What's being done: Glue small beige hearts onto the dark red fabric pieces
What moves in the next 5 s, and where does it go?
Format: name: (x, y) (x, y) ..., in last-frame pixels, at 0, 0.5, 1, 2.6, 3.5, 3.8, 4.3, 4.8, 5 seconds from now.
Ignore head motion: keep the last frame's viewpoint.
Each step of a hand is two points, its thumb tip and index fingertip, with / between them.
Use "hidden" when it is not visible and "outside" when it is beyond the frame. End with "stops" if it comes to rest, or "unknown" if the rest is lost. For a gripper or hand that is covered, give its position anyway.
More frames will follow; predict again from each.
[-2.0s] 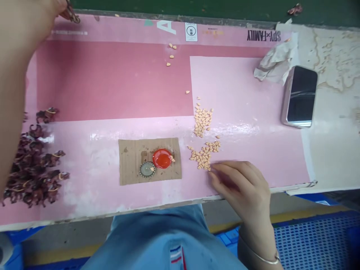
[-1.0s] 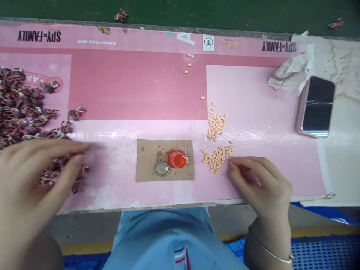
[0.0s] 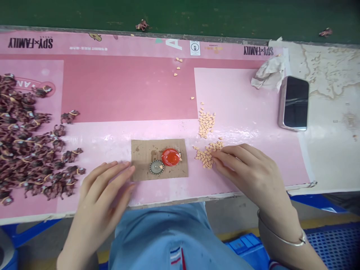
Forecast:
dark red fabric piece: hidden hidden hidden (110, 184) (150, 193) (156, 191) (154, 190) (114, 96) (89, 32)
small beige heart: hidden hidden (165, 194) (171, 164) (183, 169) (175, 181) (163, 188) hidden hidden
left hand: (126, 182)/(136, 165) (146, 191)/(159, 190) (156, 190)/(164, 198) (110, 187)/(108, 179) (147, 188)/(144, 185) (154, 186)/(149, 184) (151, 182)/(149, 181) (113, 95)/(109, 94) (88, 33)/(85, 29)
right hand: (215, 158)/(212, 157) (200, 176)/(196, 182) (170, 186)/(165, 192) (178, 168)/(177, 177) (186, 165)/(183, 174) (177, 174)/(175, 181) (173, 187)/(165, 194) (251, 133)/(261, 102) (246, 131)/(237, 122)

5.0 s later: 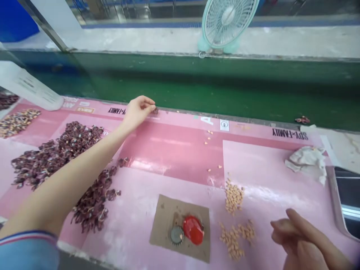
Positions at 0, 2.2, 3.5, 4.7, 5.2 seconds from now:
white glue bottle with blue nozzle: (29, 86) (29, 86) (275, 269) outside outside
left hand: (154, 110)/(153, 109) (99, 104)/(94, 95) (123, 224)/(116, 203) (124, 219)/(121, 192) (117, 228)/(115, 213)

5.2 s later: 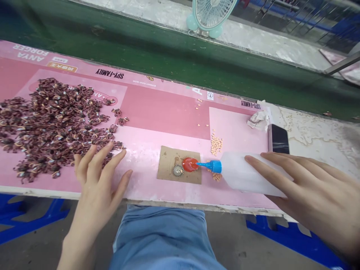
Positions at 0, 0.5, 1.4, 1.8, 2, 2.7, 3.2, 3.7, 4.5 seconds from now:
white glue bottle with blue nozzle: (249, 173) (245, 130) (52, 30) (60, 37) stops
small beige heart: hidden hidden hidden hidden hidden hidden (198, 125) (196, 175) (188, 198)
left hand: (125, 171)/(127, 150) (209, 209)/(200, 138) (81, 48)/(59, 30) (124, 108)/(123, 106) (126, 112)/(125, 112) (129, 129)/(126, 127) (132, 134)/(134, 134) (168, 165)/(175, 172) (194, 194)/(183, 207)
right hand: (270, 183)/(248, 155) (220, 159)/(199, 117) (209, 127)/(208, 125) (205, 130)/(194, 123) (206, 140)/(193, 134) (191, 128)/(192, 120) (199, 129)/(201, 124) (197, 172)/(216, 173) (191, 198)/(203, 203)

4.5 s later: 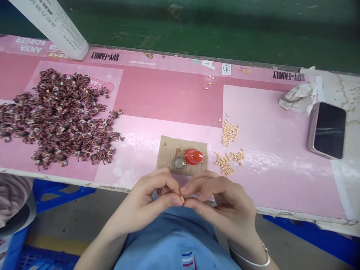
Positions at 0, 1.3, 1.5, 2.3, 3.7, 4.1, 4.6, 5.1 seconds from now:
dark red fabric piece: hidden hidden hidden (142, 164) (179, 195) (183, 210) (180, 206) (174, 205)
small beige heart: (182, 200) (189, 195) (188, 193) (207, 162) (206, 177) (196, 200) (196, 197) (191, 202)
left hand: (187, 198)/(179, 206) (194, 191)/(182, 201) (192, 186)/(182, 199) (143, 163)/(156, 152) (171, 183)/(187, 161) (176, 202)/(185, 185) (181, 187)/(178, 202) (183, 173)/(174, 188)
right hand: (185, 200)/(198, 208) (187, 195)/(207, 189) (187, 193)/(207, 186) (211, 165)/(227, 166) (207, 180)/(235, 185) (195, 200)/(226, 211) (197, 194)/(228, 204) (191, 201)/(219, 224)

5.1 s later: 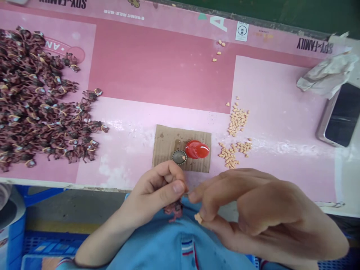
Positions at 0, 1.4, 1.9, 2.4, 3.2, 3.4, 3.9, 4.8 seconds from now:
dark red fabric piece: (174, 208) (179, 185) outside outside stops
small beige heart: (199, 218) (187, 186) hidden hidden hidden hidden hidden hidden
small beige heart: hidden hidden hidden hidden (212, 196) (199, 200) (195, 202) (188, 207)
left hand: (188, 179)/(174, 191) (176, 178)/(177, 176) outside outside (225, 191)/(205, 206) (204, 196)/(200, 207) (200, 209)/(181, 205) (195, 211)/(178, 210)
right hand: (198, 213)/(244, 259) (266, 166)/(256, 162) (261, 153)/(263, 150) (251, 158)/(243, 160) (215, 193)/(223, 223) (217, 202)/(209, 228) (199, 210)/(187, 228) (196, 200)/(190, 211)

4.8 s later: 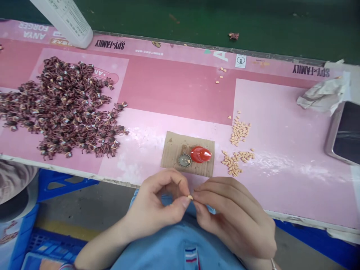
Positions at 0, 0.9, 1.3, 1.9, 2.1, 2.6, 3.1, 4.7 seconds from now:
dark red fabric piece: (121, 130) (120, 126) (149, 147) (178, 174) (180, 175) (188, 180) (189, 178) (183, 28)
small beige heart: (190, 197) (213, 155) (213, 155) (212, 156) (213, 156) (213, 183) (195, 184) hidden
left hand: (196, 201)/(182, 199) (125, 129)/(121, 124) (148, 152)/(151, 142) (176, 176)/(180, 169) (178, 177)/(181, 173) (187, 178)/(192, 171) (190, 179)/(190, 171) (147, 62)/(136, 63)
right hand: (198, 193)/(192, 200) (217, 156)/(214, 160) (216, 156)/(214, 160) (217, 156)/(214, 163) (217, 156)/(215, 162) (216, 176)/(210, 184) (200, 185)/(193, 185) (264, 159)/(260, 158)

